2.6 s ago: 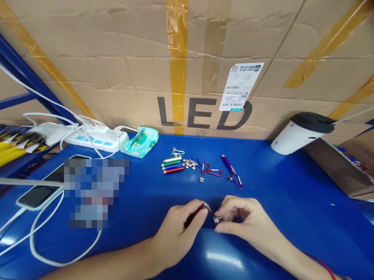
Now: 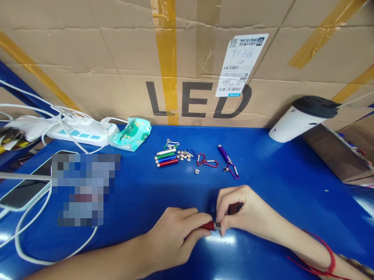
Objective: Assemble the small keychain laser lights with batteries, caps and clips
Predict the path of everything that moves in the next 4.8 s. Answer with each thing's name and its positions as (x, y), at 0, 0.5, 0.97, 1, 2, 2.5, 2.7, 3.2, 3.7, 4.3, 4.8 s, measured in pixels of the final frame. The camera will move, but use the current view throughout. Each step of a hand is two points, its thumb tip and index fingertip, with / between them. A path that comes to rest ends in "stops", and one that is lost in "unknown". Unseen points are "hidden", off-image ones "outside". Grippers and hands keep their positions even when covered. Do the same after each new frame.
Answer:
red laser light body: (205, 226) (201, 217) (202, 215) (202, 215) (202, 212) (201, 211) (200, 209) (198, 207) (198, 210) (200, 212) (197, 209)
silver end cap with ring: (217, 226) (214, 214) (213, 213) (213, 213) (210, 211) (210, 209) (208, 208) (207, 207) (209, 210) (208, 211) (206, 208)
left hand: (207, 225)/(210, 232) (208, 217)/(210, 223) (206, 216)/(215, 213) (206, 216)/(215, 213) (202, 212)/(218, 207) (202, 211)/(214, 210) (201, 209)/(211, 211) (200, 206)/(210, 211) (199, 210)/(206, 213) (197, 209)/(199, 223) (199, 211)/(207, 210)
right hand: (211, 230)/(217, 227) (209, 221)/(218, 220) (208, 219)/(216, 217) (208, 219)/(217, 217) (206, 215)/(217, 218) (205, 215)/(219, 218) (205, 214)/(216, 215) (218, 209)/(209, 208) (214, 210)/(211, 212) (207, 209)/(208, 213) (205, 205)/(213, 211)

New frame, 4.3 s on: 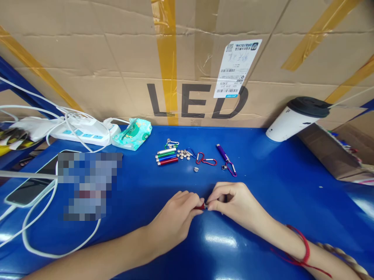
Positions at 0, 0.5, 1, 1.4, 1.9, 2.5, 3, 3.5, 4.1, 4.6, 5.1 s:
red laser light body: (199, 207) (196, 204) (195, 202) (198, 209) (200, 211) (203, 213) (202, 210) (195, 201) (181, 182) (186, 189) (186, 189)
silver end cap with ring: (206, 206) (205, 203) (206, 202) (208, 210) (209, 210) (208, 213) (207, 209) (201, 202) (185, 182) (189, 189) (190, 188)
left hand: (197, 204)/(198, 217) (198, 205)/(206, 205) (198, 203)/(206, 206) (198, 208)/(200, 217) (200, 209)/(202, 220) (201, 210)/(213, 205) (199, 208)/(209, 207) (196, 202)/(204, 208) (180, 183)/(190, 183) (186, 190)/(193, 194) (185, 189)/(192, 194)
right hand: (205, 204)/(207, 208) (203, 200)/(212, 206) (214, 203)/(208, 202) (211, 210)/(211, 213) (211, 210)/(211, 213) (205, 211)/(216, 218) (205, 210)/(217, 213) (212, 203)/(203, 201) (190, 180)/(187, 180) (193, 186)/(193, 188) (192, 186)/(197, 191)

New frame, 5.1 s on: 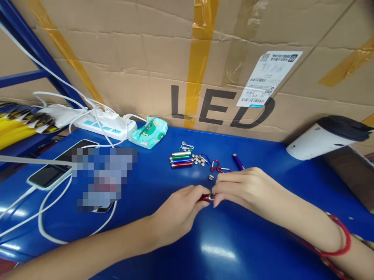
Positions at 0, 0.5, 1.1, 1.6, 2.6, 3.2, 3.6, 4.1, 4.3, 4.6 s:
red laser light body: (204, 198) (201, 199) (201, 195) (200, 192) (194, 184) (192, 183) (193, 183) (186, 177) (184, 177) (185, 180)
silver end cap with ring: (212, 198) (210, 199) (206, 193) (207, 191) (204, 181) (201, 177) (199, 176) (186, 169) (183, 167) (181, 166)
red carabiner clip: (224, 170) (224, 170) (224, 170) (224, 170) hidden (224, 169) (227, 168) (207, 175) (208, 182) (208, 193)
left hand: (204, 198)/(210, 204) (200, 199)/(206, 206) (200, 191)/(204, 197) (201, 192)/(209, 192) (200, 185)/(206, 185) (200, 181)/(199, 191) (198, 179)/(196, 198) (195, 174)/(198, 194) (196, 172)/(196, 187) (206, 177)/(194, 184)
right hand: (217, 196)/(217, 202) (214, 192)/(220, 205) (207, 191)/(212, 206) (206, 189)/(214, 202) (218, 181)/(211, 170) (228, 170)/(229, 168) (232, 168)/(230, 171) (207, 181)/(207, 181) (206, 192)/(206, 188) (205, 195)/(204, 194)

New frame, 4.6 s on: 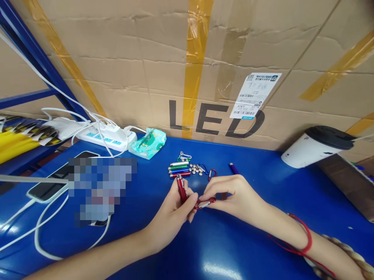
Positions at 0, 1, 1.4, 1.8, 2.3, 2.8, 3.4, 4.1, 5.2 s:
red laser light body: (182, 191) (175, 185) (176, 189) (182, 193) (194, 204) (192, 201) (192, 200) (230, 166) (232, 167)
silver end cap with ring: (178, 177) (168, 172) (169, 177) (185, 183) (198, 198) (196, 194) (202, 194) hidden (235, 178)
red carabiner clip: (205, 203) (197, 201) (198, 199) (200, 188) (199, 193) (197, 190) (207, 194) (241, 180) (236, 185)
left hand: (201, 188)/(190, 195) (193, 186)/(182, 187) (191, 188)/(181, 190) (193, 189)/(187, 199) (201, 202)/(195, 218) (198, 197)/(197, 211) (201, 199)/(204, 200) (195, 203)/(198, 192) (196, 204)/(201, 198)
right hand: (201, 206)/(200, 205) (199, 204)/(198, 198) (200, 202)/(201, 202) (206, 192)/(203, 191) (208, 196)/(202, 190) (206, 197)/(198, 188) (199, 203)/(187, 179) (236, 164)/(231, 165) (243, 179)/(238, 181)

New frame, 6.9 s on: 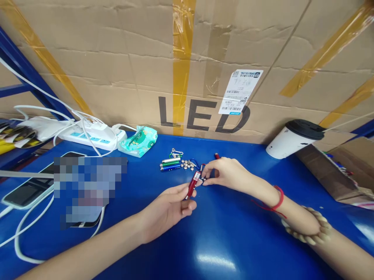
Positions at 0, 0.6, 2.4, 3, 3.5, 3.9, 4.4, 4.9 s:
red laser light body: (193, 185) (207, 209) (199, 201) (188, 191) (185, 193) (185, 192) (178, 179) (177, 191)
silver button battery: hidden hidden (204, 174) (200, 203) (193, 197) (188, 197) hidden hidden
left hand: (195, 188)/(201, 188) (206, 209)/(213, 218) (209, 215)/(203, 212) (200, 203)/(201, 200) (191, 201)/(192, 204) (187, 196)/(190, 203) (181, 187)/(184, 186) (187, 188)/(184, 187)
right hand: (203, 183)/(204, 178) (196, 171)/(189, 164) (207, 175)/(202, 175) (203, 205)/(197, 203) (192, 199)/(190, 195) (187, 199)/(188, 198) (193, 185)/(193, 182) (191, 186)/(189, 173)

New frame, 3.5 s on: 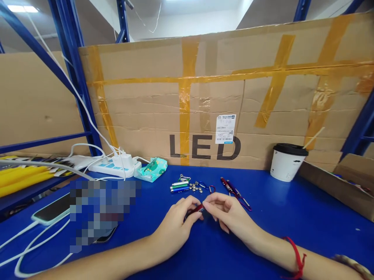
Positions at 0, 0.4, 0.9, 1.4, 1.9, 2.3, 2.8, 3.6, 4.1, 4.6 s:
red laser light body: (196, 209) (195, 207) (188, 195) (188, 206) (187, 211) (188, 213) (189, 198) (193, 206) stops
silver button battery: hidden hidden hidden hidden hidden hidden (199, 207) (201, 198) (199, 199) (199, 201)
left hand: (202, 210)/(203, 216) (198, 207)/(201, 215) (191, 197)/(194, 198) (196, 192)/(194, 198) (198, 193)/(195, 204) (198, 193)/(196, 205) (196, 194)/(195, 201) (205, 204)/(203, 216) stops
right hand: (202, 202)/(201, 207) (198, 208)/(199, 208) (202, 195)/(202, 194) (201, 202)/(198, 192) (202, 202)/(196, 194) (200, 204)/(196, 202) (200, 208)/(199, 208) (204, 196)/(202, 199) (203, 202)/(197, 203) (203, 205)/(199, 205)

